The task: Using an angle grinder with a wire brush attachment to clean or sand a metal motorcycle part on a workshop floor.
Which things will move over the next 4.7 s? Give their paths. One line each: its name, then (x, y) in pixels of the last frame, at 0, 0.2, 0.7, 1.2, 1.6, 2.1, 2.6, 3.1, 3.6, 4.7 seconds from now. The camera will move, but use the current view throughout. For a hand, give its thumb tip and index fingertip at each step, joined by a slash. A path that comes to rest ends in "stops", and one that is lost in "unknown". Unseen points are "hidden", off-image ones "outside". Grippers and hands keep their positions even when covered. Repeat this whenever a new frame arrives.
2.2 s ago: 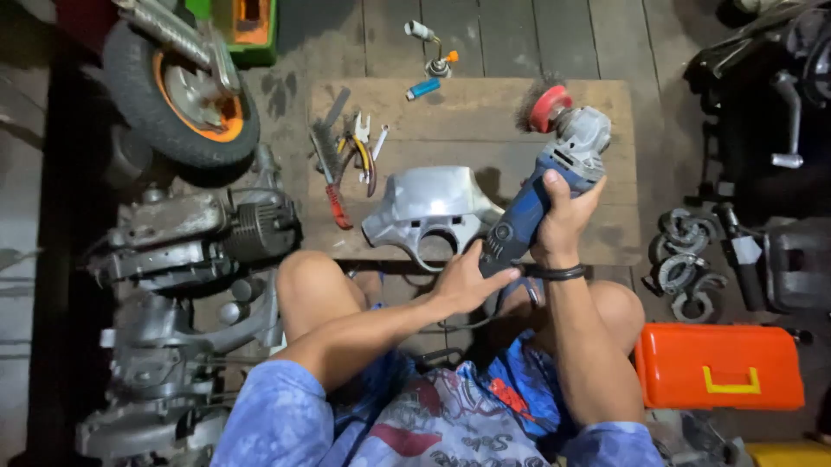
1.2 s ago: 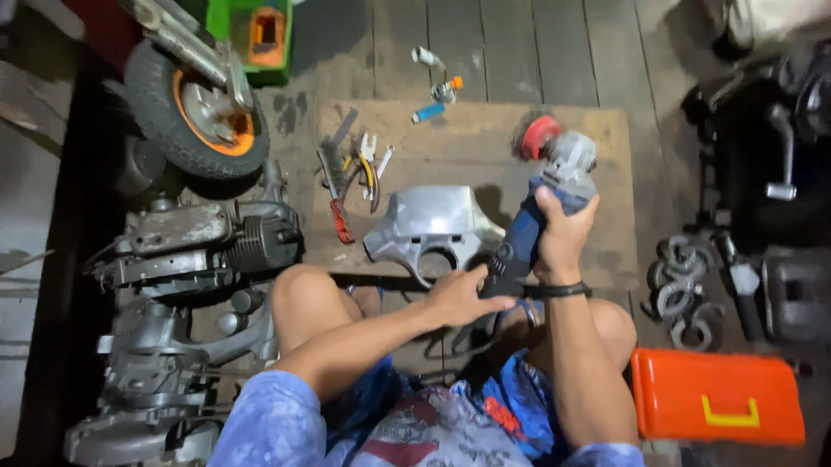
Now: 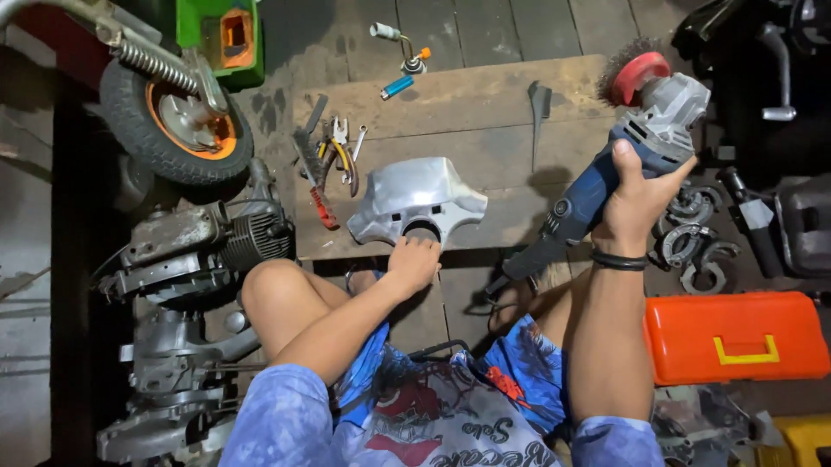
blue angle grinder with red wire brush: (608, 175) (607, 180) (610, 184) (588, 170) (573, 174) (561, 175) (559, 183) stops
silver metal scooter handlebar cover: (415, 201) (413, 198) (431, 202) (439, 191) (418, 175) (402, 175) (412, 188) (410, 186) (396, 165) (380, 184)
left hand: (436, 263)/(430, 249) (440, 229)/(429, 218) (443, 173)/(416, 167) (452, 189)/(423, 181) (434, 191)/(404, 194) (421, 202)/(402, 203) (441, 222)/(430, 220) (439, 222)/(424, 214) (413, 185)/(395, 186) (365, 135)/(353, 165)
right hand: (625, 147)/(663, 133) (628, 154)/(664, 136) (611, 145)/(661, 143) (584, 133)/(646, 121) (558, 142)/(619, 130) (548, 147)/(608, 130) (543, 150)/(601, 135) (548, 153)/(606, 137) (561, 163)/(607, 139) (562, 163)/(605, 141)

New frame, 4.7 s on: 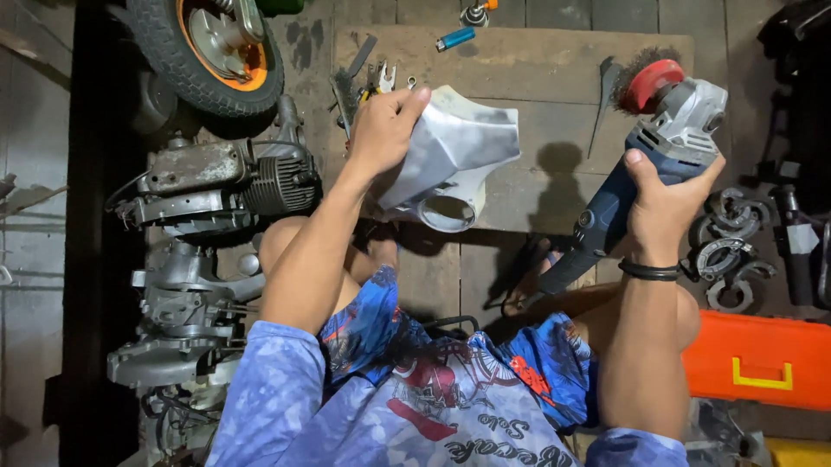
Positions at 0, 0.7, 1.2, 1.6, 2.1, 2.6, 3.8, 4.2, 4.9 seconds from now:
blue angle grinder with red wire brush: (632, 178) (621, 182) (624, 182) (622, 184) (622, 184) (624, 186) (614, 182) (613, 184) (617, 178)
silver metal scooter handlebar cover: (444, 156) (447, 124) (444, 141) (450, 149) (453, 126) (472, 149) (467, 159) (464, 155) (464, 149)
left hand: (422, 96)/(402, 128) (393, 84)/(407, 118) (413, 97)/(408, 133) (424, 104)/(412, 143) (399, 105)/(410, 110) (415, 140)/(416, 146) (443, 156)/(431, 178) (491, 209)/(468, 213) (501, 227)/(501, 179)
right hand: (636, 157)/(692, 138) (612, 147)/(679, 136) (613, 147)/(682, 134) (608, 149)/(678, 136) (608, 151)/(680, 135) (610, 155)/(679, 140) (594, 153)/(667, 134) (591, 156)/(663, 134) (594, 148)/(668, 129)

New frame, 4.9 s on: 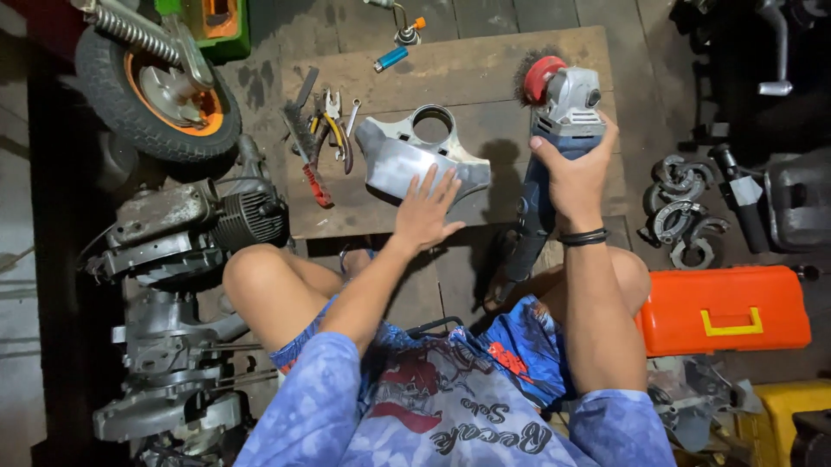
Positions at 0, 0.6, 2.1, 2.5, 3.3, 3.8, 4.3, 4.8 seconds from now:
blue angle grinder with red wire brush: (553, 162) (565, 168) (562, 170) (556, 175) (551, 174) (547, 175) (525, 179) (518, 183)
silver metal scooter handlebar cover: (418, 158) (418, 158) (406, 138) (409, 140) (415, 155) (413, 148) (418, 157) (418, 157)
left hand: (465, 226)/(457, 181) (460, 218)/(449, 179) (448, 166)/(419, 149) (450, 168)/(424, 146) (440, 179)/(420, 177) (431, 170)/(413, 157) (517, 254)/(503, 228) (502, 261)/(490, 267)
right hand: (527, 138)/(589, 112) (546, 136)/(603, 119) (541, 144)/(599, 123) (532, 147)/(591, 124) (527, 150)/(587, 123) (518, 157)/(578, 127) (500, 156)/(552, 127) (504, 150)/(541, 140)

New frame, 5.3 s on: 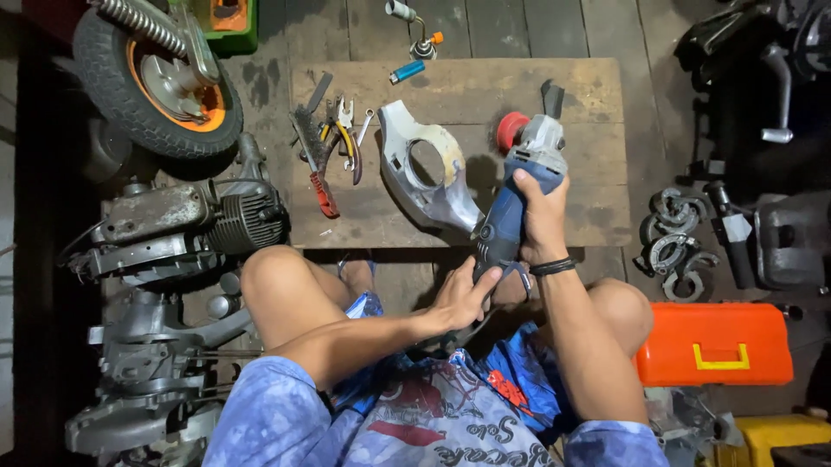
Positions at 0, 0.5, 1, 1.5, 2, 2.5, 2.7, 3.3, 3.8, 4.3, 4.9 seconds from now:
blue angle grinder with red wire brush: (518, 198) (512, 199) (516, 196) (522, 199) (533, 199) (546, 198) (535, 198) (496, 201) (515, 199) (536, 207) (531, 208)
silver metal scooter handlebar cover: (427, 171) (427, 171) (427, 171) (427, 171) (427, 171) (427, 171) (426, 169) (395, 172) (389, 190) (409, 208) (392, 188)
left hand: (496, 268)/(486, 283) (494, 265)/(493, 297) (506, 275)/(493, 298) (478, 254)/(492, 279) (494, 260)/(503, 285) (402, 157)/(436, 100) (404, 144)/(420, 121) (376, 175)/(354, 146) (353, 171)/(347, 153) (373, 162)/(368, 151) (408, 209)/(427, 180)
right hand: (515, 163)/(544, 163) (505, 166)/(537, 170) (505, 165)/(538, 168) (522, 162)/(551, 167) (532, 163)/(561, 169) (540, 182)/(569, 171) (519, 174)/(560, 167) (466, 190)/(512, 160) (490, 183)/(537, 164) (516, 186)/(561, 174) (506, 191)/(550, 173)

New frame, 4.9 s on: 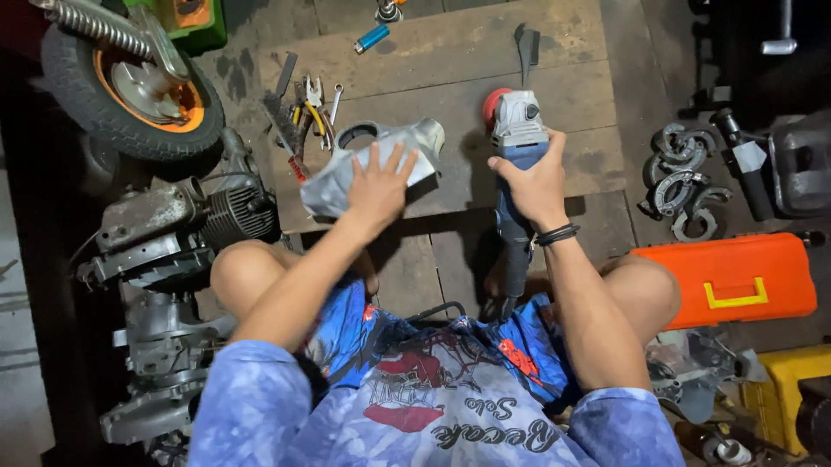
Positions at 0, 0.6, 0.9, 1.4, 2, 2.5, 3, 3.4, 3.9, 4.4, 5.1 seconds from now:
blue angle grinder with red wire brush: (518, 171) (491, 181) (495, 179) (526, 170) (530, 174) (533, 172) (531, 163) (527, 145) (524, 150) (466, 124) (440, 138)
silver metal scooter handlebar cover: (371, 166) (362, 155) (368, 149) (398, 174) (409, 188) (408, 184) (404, 219) (398, 127) (391, 130) (356, 140) (347, 153)
left hand: (396, 185)/(412, 153) (337, 152)/(364, 139) (358, 182)/(361, 137) (449, 197)/(413, 149) (429, 139)/(397, 121) (421, 124)/(411, 127) (414, 175)/(404, 172) (403, 141)/(392, 135) (408, 167)/(388, 172) (378, 172)/(360, 178) (381, 183)/(367, 196)
right hand: (489, 156)/(536, 132) (460, 173)/(502, 140) (466, 172)/(509, 138) (498, 153)/(548, 130) (502, 159)/(551, 136) (504, 157)/(553, 135) (503, 149)/(554, 123) (497, 131)/(550, 102) (489, 144)/(546, 99) (429, 143)/(470, 60) (409, 165)/(435, 83)

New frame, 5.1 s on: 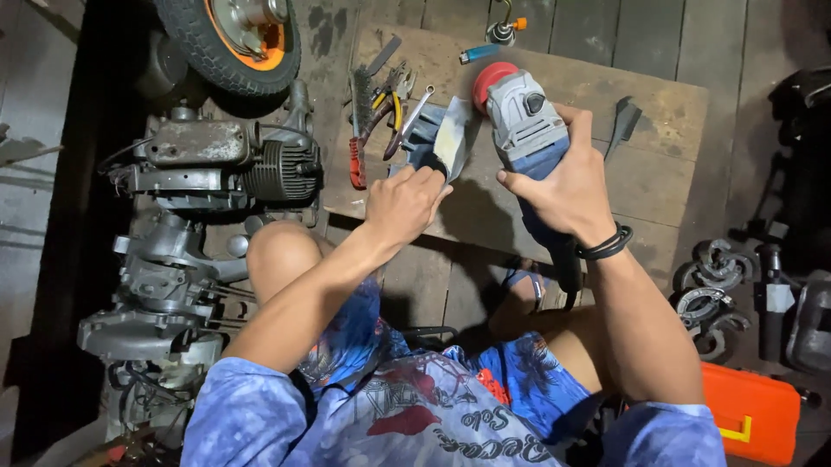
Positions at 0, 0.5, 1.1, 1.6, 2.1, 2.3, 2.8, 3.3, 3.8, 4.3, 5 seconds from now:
right hand: (497, 177)/(549, 111) (502, 185)/(549, 119) (498, 191)/(546, 120) (499, 195)/(545, 122) (498, 194)/(542, 123) stops

